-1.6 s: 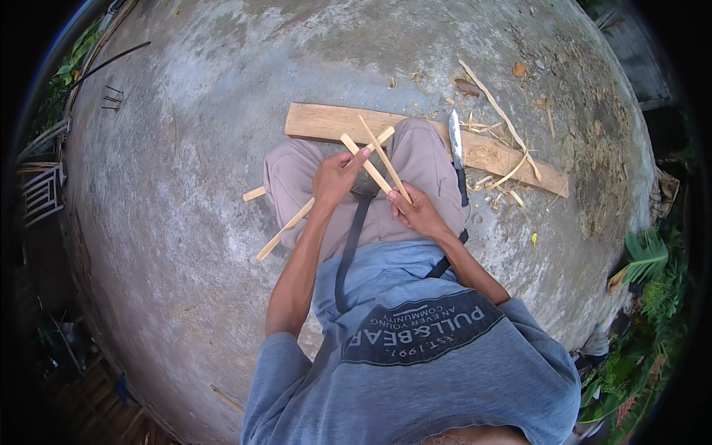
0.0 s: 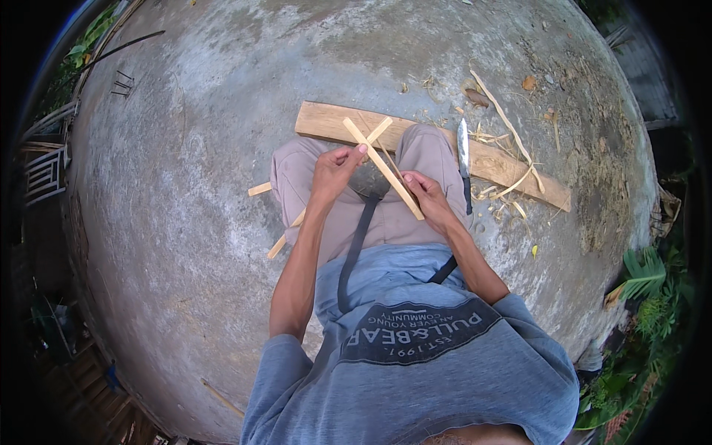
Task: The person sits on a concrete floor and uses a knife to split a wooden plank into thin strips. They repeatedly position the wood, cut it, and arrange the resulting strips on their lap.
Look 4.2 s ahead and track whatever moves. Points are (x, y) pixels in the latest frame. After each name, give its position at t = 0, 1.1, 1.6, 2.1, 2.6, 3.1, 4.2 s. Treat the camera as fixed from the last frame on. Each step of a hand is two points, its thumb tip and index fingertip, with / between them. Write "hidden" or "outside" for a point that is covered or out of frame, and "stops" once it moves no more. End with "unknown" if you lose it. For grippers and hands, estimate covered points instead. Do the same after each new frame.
pair of short wooden strips: (385, 168) (383, 165) (383, 161) (384, 162) (383, 160) (389, 161) (413, 148)
pair of long wooden strips: (319, 198) (316, 201) (316, 201) (315, 202) (315, 202) (317, 203) (304, 233)
left hand: (364, 147)/(362, 165) (364, 147)/(364, 160) (368, 150)/(366, 151) (366, 153)/(366, 151) (365, 152)/(364, 150) (368, 157)/(368, 158) (327, 216)/(325, 207)
right hand: (405, 178)/(394, 181) (397, 184)/(391, 172) (404, 183)/(398, 172) (403, 180)/(398, 173) (401, 179)/(396, 170) (415, 176)/(409, 169) (432, 163)/(427, 152)

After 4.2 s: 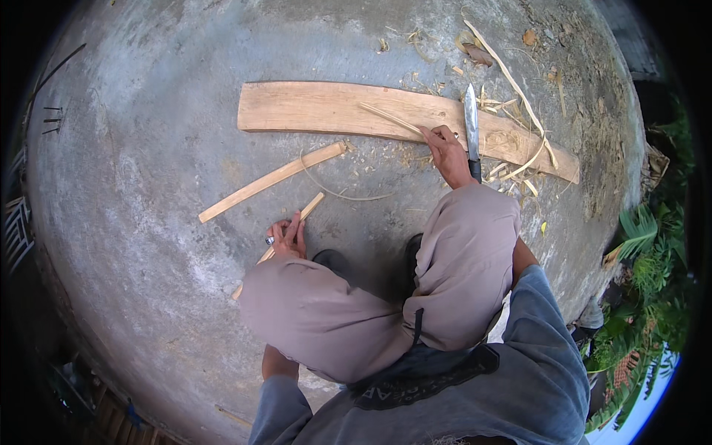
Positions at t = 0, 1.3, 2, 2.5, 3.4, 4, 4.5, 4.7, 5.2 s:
pair of short wooden strips: (403, 123) (331, 168) (341, 175) (363, 170) (374, 143) (366, 157) stops
pair of long wooden strips: (278, 244) (265, 234) stops
large black-handled knife: (473, 138) (473, 138) (473, 138) (473, 138) (438, 132) (421, 120) (422, 119) (441, 136) (460, 126)
left hand: (301, 224)/(298, 213) (309, 156)/(311, 148) (324, 163)/(331, 157) (351, 131)/(361, 141) (390, 142)/(380, 150) stops
right hand: (429, 142)/(422, 128) (378, 192)/(374, 181) (382, 200)/(374, 189) (380, 206)/(377, 191) (441, 168)/(450, 165) (428, 164)/(434, 160) (427, 160)/(430, 161) (432, 167)/(440, 158) (430, 162)/(436, 157)

